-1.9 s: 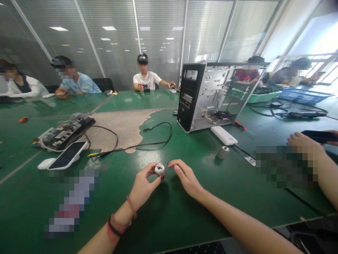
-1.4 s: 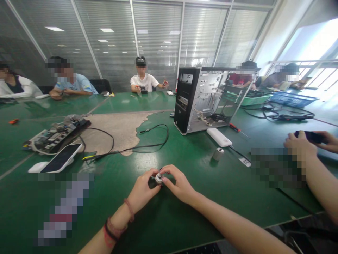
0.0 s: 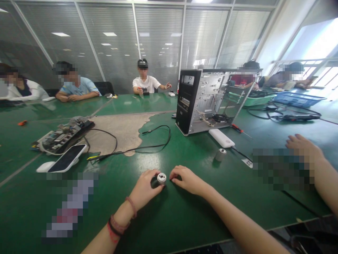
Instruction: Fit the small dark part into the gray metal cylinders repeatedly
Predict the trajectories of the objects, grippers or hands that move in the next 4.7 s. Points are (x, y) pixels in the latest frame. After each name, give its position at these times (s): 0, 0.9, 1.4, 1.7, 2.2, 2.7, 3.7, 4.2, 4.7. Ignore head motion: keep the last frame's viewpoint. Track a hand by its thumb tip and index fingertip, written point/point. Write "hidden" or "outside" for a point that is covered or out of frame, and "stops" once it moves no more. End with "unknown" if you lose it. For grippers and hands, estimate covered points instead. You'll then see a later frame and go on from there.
gray metal cylinder: (162, 179) (161, 181) (200, 156) (229, 168) stops
small dark part: (171, 180) (171, 181) (171, 181) (171, 181) (171, 181) (171, 181) (234, 162) (233, 163) hidden
left hand: (162, 186)/(163, 177) (154, 185)/(161, 179) (152, 181)/(157, 177) (154, 183)/(158, 182) (154, 183)/(158, 182) (154, 183)/(158, 182) (154, 182)/(160, 175) stops
right hand: (174, 180)/(171, 181) (161, 187)/(159, 176) (200, 160)/(203, 152) (230, 166)/(233, 163) (222, 168)/(230, 157) (174, 181)/(172, 178) (237, 164)/(235, 163) (235, 165)/(234, 164) unknown

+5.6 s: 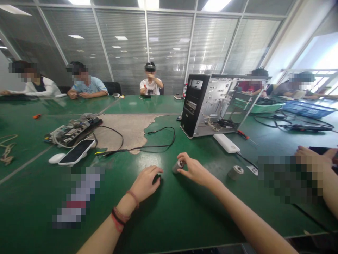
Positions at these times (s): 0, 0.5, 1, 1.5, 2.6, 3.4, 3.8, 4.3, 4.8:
gray metal cylinder: (178, 167) (172, 174) (168, 178) (170, 174) (173, 172) (164, 175) (165, 178) stops
left hand: (158, 178)/(164, 175) (159, 178)/(164, 174) (159, 177)/(164, 173) (167, 182)/(170, 168) (164, 184)/(170, 169) (165, 181)/(168, 173) (164, 182)/(169, 174) (165, 183)/(168, 175) (166, 187)/(169, 178)
right hand: (180, 170)/(179, 160) (173, 178)/(171, 169) (171, 174)/(171, 168) (173, 169)/(169, 170) (175, 173)/(176, 165) (173, 184)/(171, 169) (178, 176)/(174, 169) (181, 174)/(176, 172) (176, 176)/(172, 173)

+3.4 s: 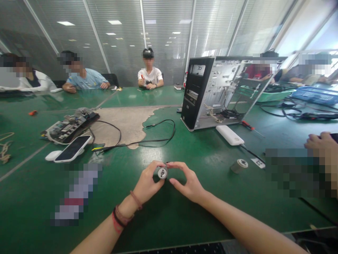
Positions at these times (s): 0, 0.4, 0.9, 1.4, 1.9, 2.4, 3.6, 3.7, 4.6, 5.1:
gray metal cylinder: (162, 172) (162, 175) (163, 174) (165, 175) (165, 176) (166, 175) (165, 175) (165, 176) (231, 153) (232, 154)
small dark part: (163, 172) (164, 175) (164, 172) (166, 173) (165, 173) (177, 163) hidden hidden (175, 182) (175, 182)
left hand: (163, 177)/(166, 169) (163, 178)/(168, 171) (164, 180)/(167, 171) (165, 183)/(167, 174) (166, 182)/(167, 175) (167, 183)/(167, 174) (165, 184)/(166, 175) (165, 184)/(166, 175) (162, 174)/(164, 176) (161, 173)/(163, 175)
right hand: (172, 181)/(170, 166) (177, 172)/(173, 166) (180, 170)/(175, 168) (175, 172)/(171, 170) (167, 176)/(165, 173) (179, 166)/(177, 165) (165, 183)/(164, 172) (165, 183)/(164, 173) (232, 151)/(235, 148) (197, 157)/(194, 154)

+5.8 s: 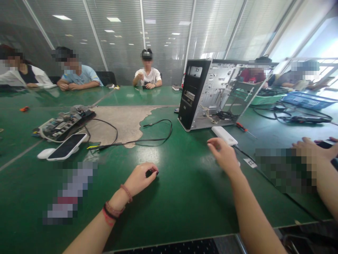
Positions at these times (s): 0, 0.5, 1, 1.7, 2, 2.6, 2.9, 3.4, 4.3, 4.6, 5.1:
gray metal cylinder: (231, 166) (231, 166) (231, 166) (192, 163) (163, 167) (168, 170) (167, 169) (164, 170) (167, 169) (165, 171) (163, 172)
small dark part: (208, 143) (227, 147) hidden hidden hidden hidden hidden hidden hidden hidden hidden
left hand: (156, 172)/(158, 174) (156, 173)/(159, 174) (156, 174)/(158, 176) (155, 175)/(158, 176) (153, 171)/(156, 171) (154, 171)/(158, 172) (155, 172)/(158, 172) (155, 172)/(158, 173) (156, 172)/(159, 173) (158, 169)/(160, 164) (165, 179)/(164, 163)
right hand: (209, 147)/(208, 145) (229, 149)/(229, 149) (233, 158)/(240, 149) (194, 166)/(197, 153) (166, 164)/(166, 156) (168, 160)/(164, 172) (168, 160)/(165, 170) (167, 163)/(164, 167) (170, 167)/(167, 160) (168, 172)/(166, 160) (166, 181)/(162, 165)

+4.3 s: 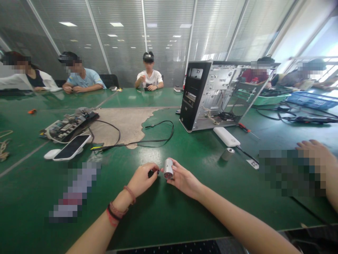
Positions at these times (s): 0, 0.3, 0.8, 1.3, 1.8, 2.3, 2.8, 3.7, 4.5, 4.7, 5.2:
gray metal cylinder: (168, 169) (166, 171) (164, 172) (164, 172) (164, 172) (166, 173) (164, 176) (163, 177) stops
small dark part: hidden hidden (164, 169) (164, 170) (164, 169) (167, 172) (164, 175) (163, 175) (170, 167) (169, 177) (170, 182)
left hand: (158, 172)/(160, 173) (160, 169)/(162, 165) (167, 179)/(166, 164) (167, 181)/(167, 167) (166, 179)/(167, 168) (165, 180)/(168, 170) (164, 183)/(167, 168) (163, 183)/(167, 173) (164, 183)/(164, 176) (164, 183)/(164, 176) (162, 187)/(164, 176)
right hand: (172, 168)/(169, 160) (169, 172)/(168, 160) (168, 181)/(164, 165) (167, 182)/(164, 164) (166, 181)/(163, 165) (166, 182)/(163, 166) (171, 187)/(161, 171) (166, 180)/(161, 174) (172, 169)/(170, 168) (171, 179)/(169, 179) (172, 188)/(168, 181)

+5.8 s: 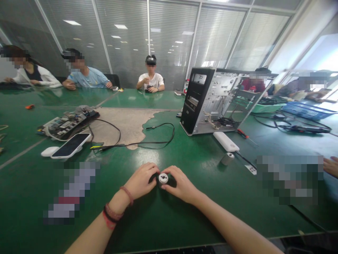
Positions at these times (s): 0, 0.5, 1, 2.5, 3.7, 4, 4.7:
gray metal cylinder: (163, 180) (162, 182) (165, 177) (234, 173) (234, 173) (234, 173) hidden
small dark part: hidden hidden hidden (170, 185) (237, 167) (236, 166) hidden
right hand: (163, 188)/(162, 176) (161, 191)/(160, 178) (165, 184)/(166, 173) (172, 189)/(170, 186) (238, 168)/(238, 169) (237, 166)/(236, 164) (221, 156)/(222, 154)

